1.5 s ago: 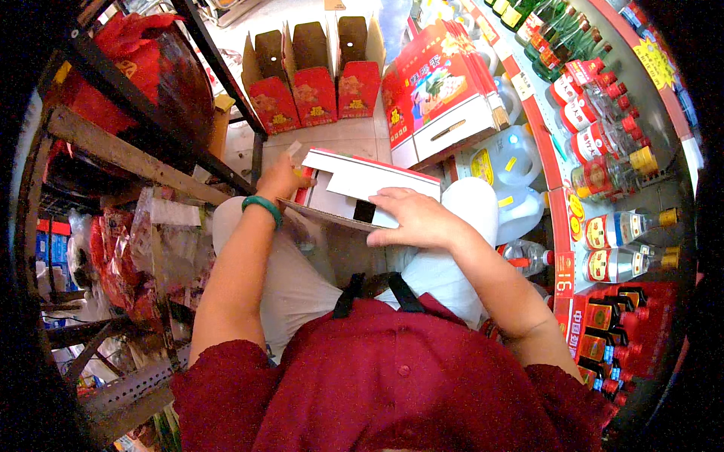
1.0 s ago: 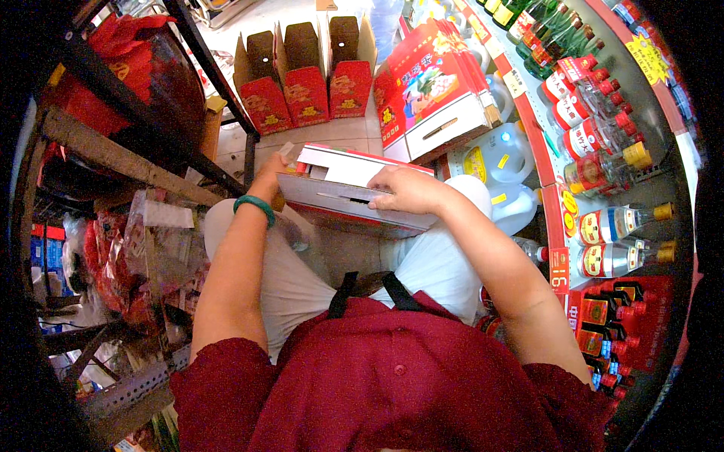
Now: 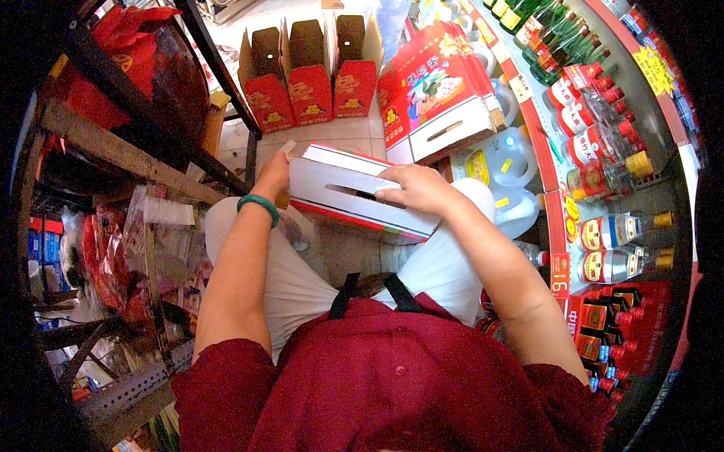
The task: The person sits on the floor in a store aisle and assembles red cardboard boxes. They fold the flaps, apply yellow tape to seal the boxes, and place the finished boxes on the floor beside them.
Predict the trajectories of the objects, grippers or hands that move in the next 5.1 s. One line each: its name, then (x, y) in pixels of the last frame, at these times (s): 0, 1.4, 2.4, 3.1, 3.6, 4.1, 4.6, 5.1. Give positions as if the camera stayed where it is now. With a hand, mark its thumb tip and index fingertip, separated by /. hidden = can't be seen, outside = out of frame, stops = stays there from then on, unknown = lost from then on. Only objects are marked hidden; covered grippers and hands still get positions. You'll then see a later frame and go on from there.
yellow tape roll: hidden (292, 152) (286, 159) (332, 153) (369, 167) (373, 166) stops
left hand: (296, 159)/(288, 160) (314, 156)/(289, 149) (302, 162)/(280, 159) (320, 134)/(319, 134) (373, 145)/(370, 147) (384, 146)/(380, 146) (389, 147)/(385, 147) (395, 151)/(390, 148)
right hand: (382, 195)/(384, 181) (381, 184)/(389, 161) (405, 167)/(425, 148) (405, 168)/(418, 147) (398, 142)/(391, 141) (411, 138)/(409, 142) (417, 132)/(417, 134) (421, 133)/(419, 132)

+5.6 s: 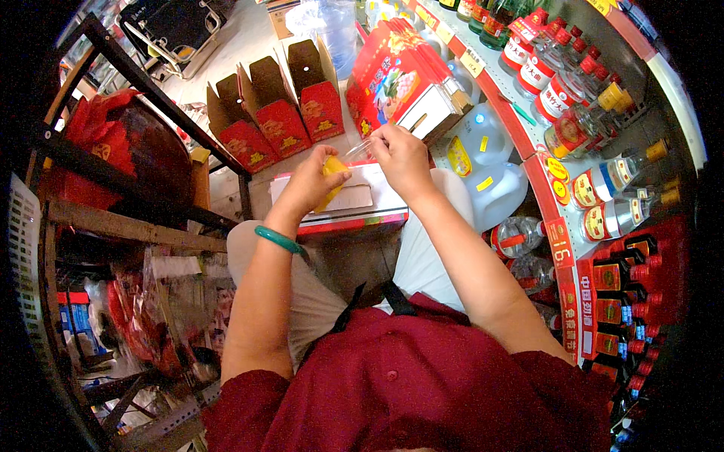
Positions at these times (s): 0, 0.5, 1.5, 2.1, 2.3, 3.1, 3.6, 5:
yellow tape roll: (329, 181) (302, 205) (255, 209) (251, 218) (252, 220) (246, 225) (248, 222) (250, 217)
left hand: (345, 176)/(334, 155) (299, 195)/(295, 177) (261, 209)/(264, 194) (263, 202)/(259, 201) (266, 203)/(263, 202) (262, 206)/(267, 202) (261, 203)/(264, 199) (262, 198)/(259, 199)
right hand: (378, 137)/(379, 137) (406, 120)/(407, 127) (418, 119)/(420, 131) (415, 169)/(418, 173) (417, 170)/(421, 174) (411, 174)/(408, 178) (412, 176)/(410, 180) (409, 187)/(410, 189)

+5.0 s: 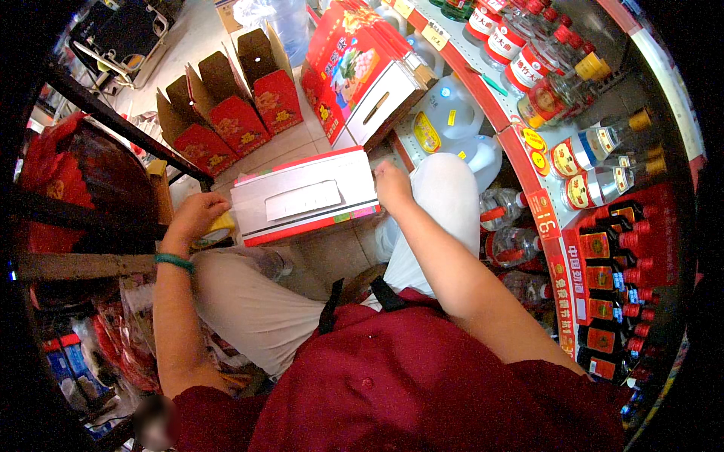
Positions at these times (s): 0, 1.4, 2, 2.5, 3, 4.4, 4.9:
red and white cardboard box: (304, 197) (299, 193) (301, 191) (299, 190) (300, 189) (314, 174) (307, 176)
yellow tape roll: (216, 227) (223, 224) (226, 217) (234, 217) (235, 223) (270, 246) (264, 253)
left hand: (226, 206)/(223, 206) (233, 204)/(230, 204) (232, 198)/(231, 201) (239, 199)/(241, 201) (240, 206)/(242, 207) (268, 218)/(270, 222) (261, 239)/(263, 234)
right hand: (378, 171)/(379, 173) (307, 182)/(311, 146) (308, 180)/(314, 147) (308, 179)/(312, 148) (260, 197)/(259, 164) (310, 151)/(317, 121) (267, 219)/(259, 184)

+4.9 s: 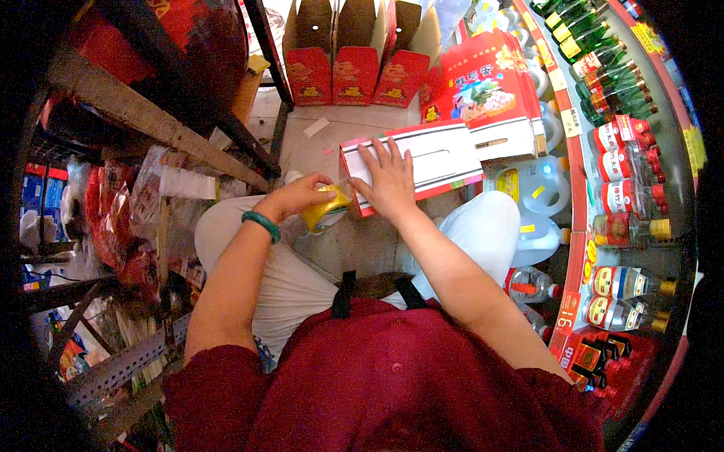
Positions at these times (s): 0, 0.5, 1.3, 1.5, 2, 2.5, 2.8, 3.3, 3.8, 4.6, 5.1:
yellow tape roll: (326, 208) (326, 205) (334, 203) (327, 205) (330, 206) (330, 207) (335, 207) (335, 208) (341, 203) stops
small green-handled knife: hidden hidden hidden hidden (594, 192) (586, 182) (578, 161) (350, 192) (340, 189) hidden hidden
left hand: (334, 194)/(334, 189) (340, 191)/(336, 183) (349, 184)/(348, 185) (341, 185)/(345, 186) (336, 189)/(336, 192) (341, 190)/(341, 193) (345, 190)/(346, 192) (350, 189)/(350, 191) (354, 187)/(353, 187) (353, 185)/(353, 183) (352, 184)/(353, 181)
right hand: (354, 180)/(365, 145) (356, 179)/(365, 145) (359, 180)/(366, 146) (352, 182)/(360, 148) (449, 162)/(452, 146) (589, 187)/(587, 180) (574, 166)/(579, 158) (373, 195)/(367, 183) (369, 194)/(359, 180) (355, 205)/(357, 190) (356, 190)/(357, 182)

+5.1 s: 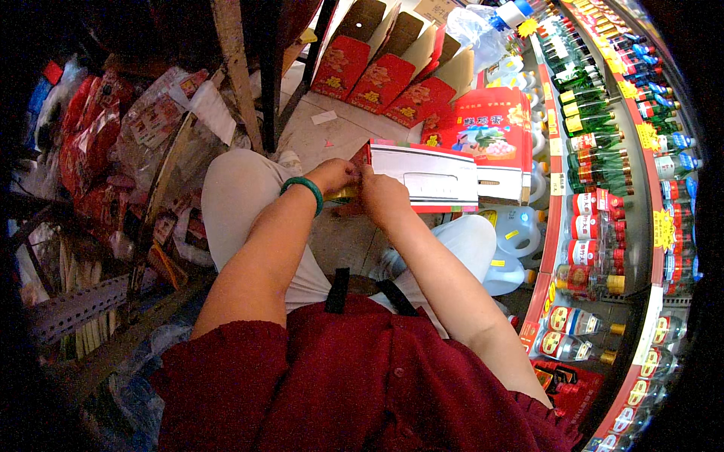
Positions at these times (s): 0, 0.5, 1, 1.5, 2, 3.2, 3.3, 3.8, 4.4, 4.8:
yellow tape roll: (340, 194) (343, 195) (342, 196) (339, 199) (333, 204) (322, 206) stops
left hand: (355, 181)/(354, 178) (356, 182)/(353, 180) (355, 184)/(353, 182) (350, 185)/(347, 182) (348, 192)/(345, 188) (346, 196)/(342, 194) (347, 197)/(343, 192) (345, 193)/(342, 194) (342, 189)/(338, 188) (340, 190)/(335, 188)
right hand: (368, 186)/(370, 179) (363, 194)/(369, 185) (381, 185)/(390, 171) (367, 183)/(383, 159) (369, 185)/(387, 160) (379, 176)/(383, 162) (382, 177)/(385, 162) (365, 201)/(365, 192) (365, 202)/(367, 197) (386, 182)/(395, 167)

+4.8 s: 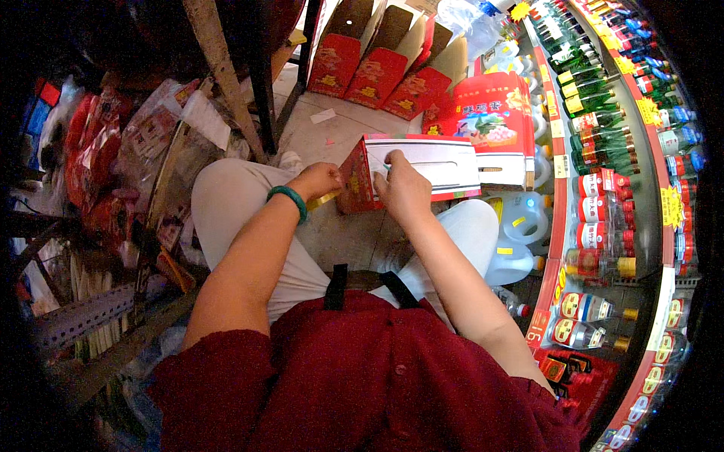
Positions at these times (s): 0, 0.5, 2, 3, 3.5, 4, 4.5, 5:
red and white cardboard box: (414, 171) (418, 169) (417, 174) (423, 166) (439, 166) stops
yellow tape roll: (322, 199) (320, 200) (313, 191) (317, 175) (326, 154) (350, 186) (358, 210) (376, 211)
small green-handled knife: hidden (371, 156) (550, 206) hidden hidden hidden hidden hidden
left hand: (341, 187)/(336, 185) (337, 185)/(331, 183) (337, 175)/(332, 174) (333, 156)/(326, 155) (338, 142)/(333, 141) (359, 168)/(359, 172) (368, 193)/(369, 183) (374, 208)/(370, 178)
right hand: (383, 175)/(392, 160) (362, 167)/(363, 136) (556, 211)/(562, 204) (368, 190)/(383, 153) (372, 165)/(382, 146) (367, 177)/(375, 171) (382, 192)/(391, 190) (395, 199)/(405, 198)

